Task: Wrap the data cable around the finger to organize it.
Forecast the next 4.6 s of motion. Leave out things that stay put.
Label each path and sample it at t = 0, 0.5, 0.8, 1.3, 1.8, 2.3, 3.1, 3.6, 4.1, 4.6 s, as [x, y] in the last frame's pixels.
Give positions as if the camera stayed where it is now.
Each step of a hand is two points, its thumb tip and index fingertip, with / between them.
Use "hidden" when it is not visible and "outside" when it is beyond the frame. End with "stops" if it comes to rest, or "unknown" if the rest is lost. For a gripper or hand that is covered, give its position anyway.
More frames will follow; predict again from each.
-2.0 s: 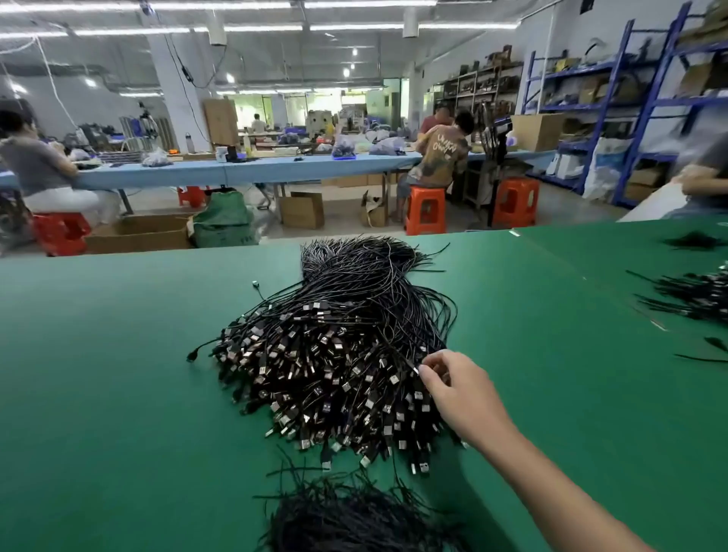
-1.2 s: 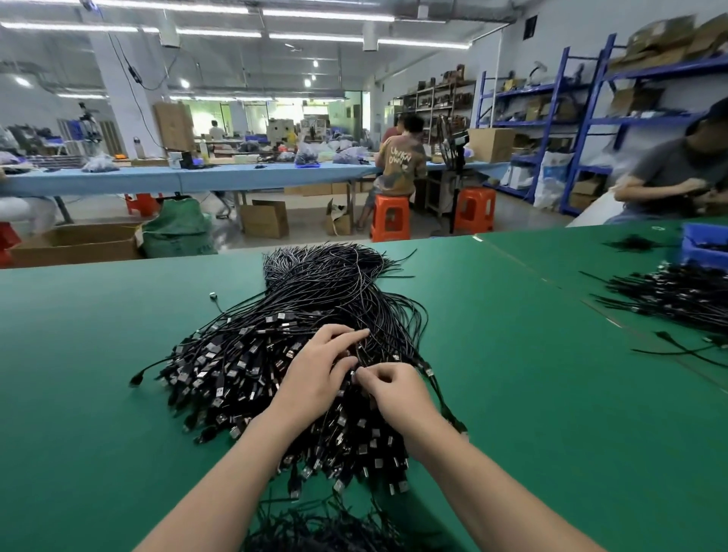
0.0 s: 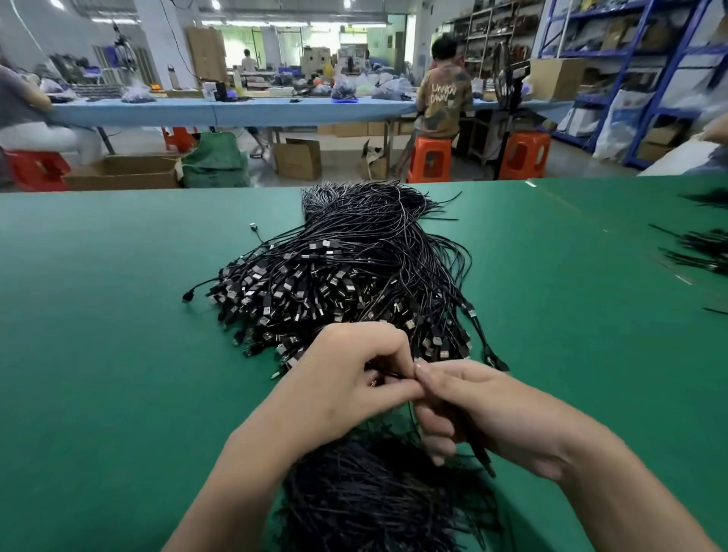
black USB data cable: [455, 415] [434, 385] [436, 375] [502, 318] [445, 362] [480, 330] [442, 443] [449, 431] outside outside
left hand: [415, 383]/[399, 382] [403, 333]/[408, 340] [399, 318]/[412, 314] unknown
right hand: [408, 361]/[395, 410] [413, 357]/[404, 395] [398, 335]/[437, 397] [503, 272]/[452, 268] [434, 312]/[412, 392] [494, 272]/[453, 285] [422, 377]/[402, 430] [452, 364]/[412, 372] [414, 486]/outside [425, 528]/outside

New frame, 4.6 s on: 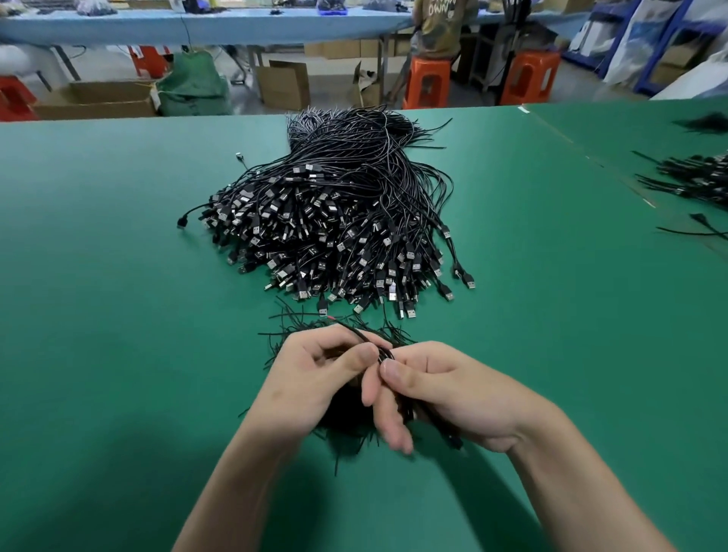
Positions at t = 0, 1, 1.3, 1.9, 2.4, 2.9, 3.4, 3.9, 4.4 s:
black USB data cable: [404, 393] [378, 365] [406, 357] [389, 312] [377, 338] [411, 330] [410, 333] [387, 345] [387, 350]
left hand: [375, 345]/[383, 349] [370, 363]/[374, 350] [403, 381]/[399, 358] [407, 317]/[421, 316] [396, 321]/[405, 320] [352, 352]/[354, 347] [357, 350]/[352, 363] [369, 340]/[378, 341] [371, 356]/[388, 358]
right hand: [376, 362]/[365, 399] [402, 333]/[324, 353] [406, 328]/[375, 345] [398, 326]/[385, 319] [382, 344]/[386, 380] [413, 339]/[413, 373] [409, 343]/[403, 373] [388, 354]/[389, 385] [393, 361]/[402, 386]

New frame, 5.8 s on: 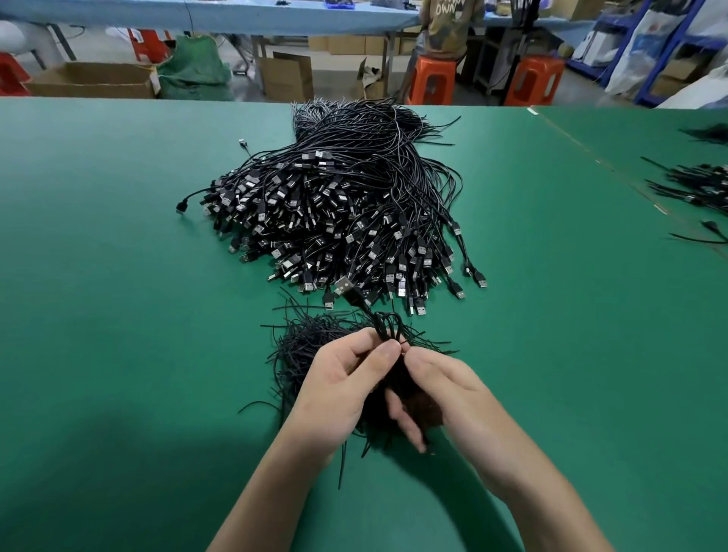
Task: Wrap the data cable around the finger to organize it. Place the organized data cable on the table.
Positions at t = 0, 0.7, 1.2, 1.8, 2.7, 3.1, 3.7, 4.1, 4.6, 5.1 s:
black USB data cable: [390, 336] [387, 334] [398, 353] [391, 346] [385, 335] [409, 357] [401, 346] [434, 347] [484, 340] [531, 307]
black twist tie: [402, 346] [399, 337] [405, 320] [405, 329] [396, 338] [408, 352] [410, 349] [425, 348] [483, 339] [515, 342]
left hand: [394, 344]/[404, 362] [394, 339]/[402, 355] [367, 325]/[400, 312] [375, 338]/[396, 324] [390, 345]/[364, 295] [379, 347]/[407, 332] [396, 355]/[384, 301] [401, 329]/[419, 323] [393, 277]/[416, 260] [359, 234]/[345, 233]
right hand: [404, 352]/[392, 394] [403, 333]/[414, 345] [412, 315]/[418, 327] [406, 314]/[415, 324] [394, 331]/[401, 337] [404, 338]/[408, 331] [413, 346]/[426, 344] [430, 362]/[439, 357] [476, 327]/[486, 328] [516, 337]/[525, 325]

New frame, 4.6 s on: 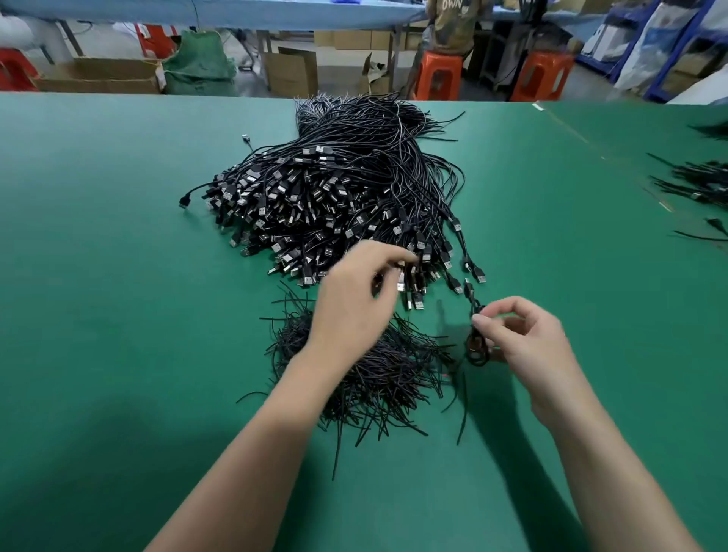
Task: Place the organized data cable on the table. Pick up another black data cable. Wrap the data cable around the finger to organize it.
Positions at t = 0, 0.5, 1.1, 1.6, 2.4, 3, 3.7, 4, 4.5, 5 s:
black USB data cable: [477, 333] [527, 301] [552, 339] stops
black USB data cable: hidden [350, 231] [428, 256] [405, 289] [492, 282] [445, 299] [431, 313] [416, 298] [400, 334] [411, 347]
black twist tie: [477, 332] [511, 337] [551, 342] stops
left hand: [389, 271]/[412, 255] [358, 229]/[345, 228] [421, 285]/[405, 310] [384, 276]/[412, 241] [432, 300]/[400, 326] [411, 304]/[435, 316] [403, 317]/[440, 338] [390, 317]/[385, 322] [398, 317]/[425, 301] [389, 316]/[389, 315]
right hand: [471, 321]/[482, 322] [513, 332]/[522, 321] [440, 245]/[390, 274] [393, 259]/[396, 298] [532, 218]/[485, 209] [448, 230]/[414, 238] [429, 255]/[395, 268] [400, 291]/[393, 315] [385, 344]/[359, 369] [391, 322]/[391, 338]

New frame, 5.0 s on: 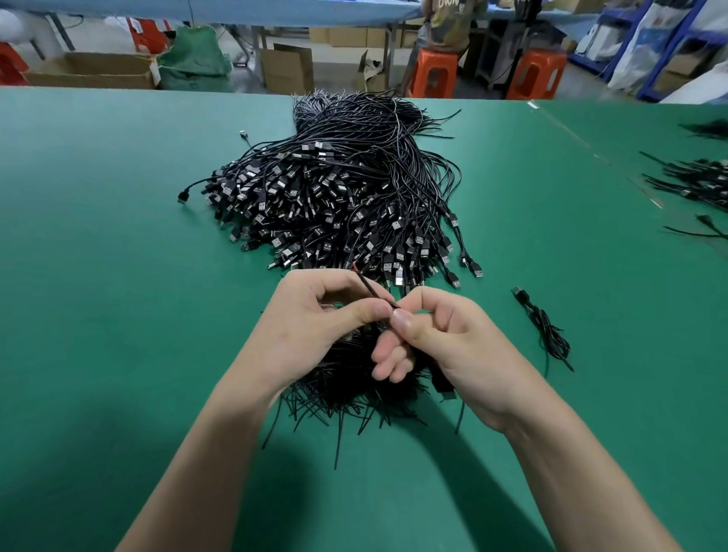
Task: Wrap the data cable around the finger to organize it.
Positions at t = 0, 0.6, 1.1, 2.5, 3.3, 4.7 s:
black USB data cable: [412, 336] [418, 307] [452, 295] [408, 306] [426, 308] [409, 306]
left hand: [391, 306]/[390, 305] [393, 312]/[391, 302] [397, 331]/[400, 317] [363, 338]/[363, 333] [362, 320]/[361, 328] [366, 320]/[374, 304]
right hand: [392, 311]/[392, 327] [439, 284]/[351, 315] [444, 280]/[426, 307] [407, 314]/[413, 351] [425, 317]/[422, 352] [410, 311]/[402, 344]

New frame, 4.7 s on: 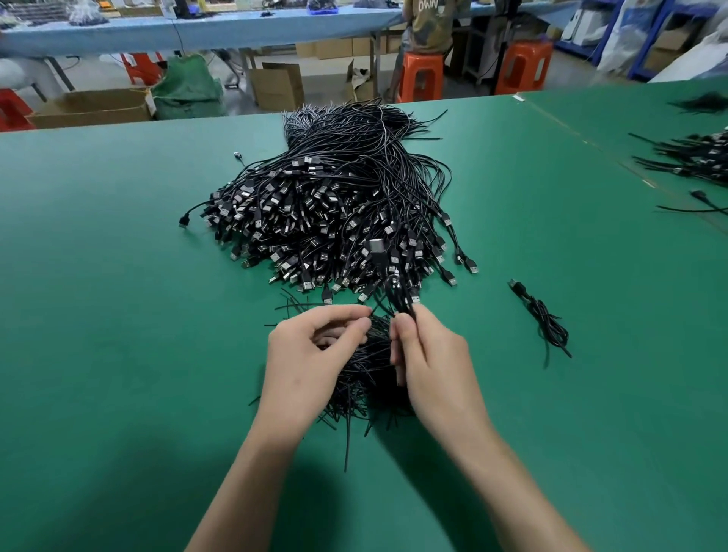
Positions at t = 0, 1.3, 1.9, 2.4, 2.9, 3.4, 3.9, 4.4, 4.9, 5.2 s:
black USB data cable: [402, 307] [387, 320] [384, 333] [374, 324] [391, 350] [395, 337] [404, 325] [398, 314] [379, 318] [398, 340]
black twist tie: [374, 311] [376, 325] [397, 341] [396, 333] [393, 343] [401, 319] [405, 330] [398, 328] [391, 319] [401, 336]
left hand: [362, 324]/[368, 309] [376, 331]/[393, 307] [391, 335]/[395, 342] [383, 328]/[396, 334] [397, 339]/[398, 368] [374, 320]/[400, 309] [380, 333]/[401, 307] [379, 334]/[392, 302] [384, 336]/[359, 284] [370, 327]/[400, 309]
right hand: [403, 312]/[398, 344] [384, 321]/[383, 361] [386, 347]/[391, 377] [388, 341]/[387, 366] [393, 340]/[407, 346] [401, 312]/[415, 323] [404, 317]/[412, 315] [394, 324]/[405, 322] [391, 310]/[404, 317] [396, 326]/[403, 322]

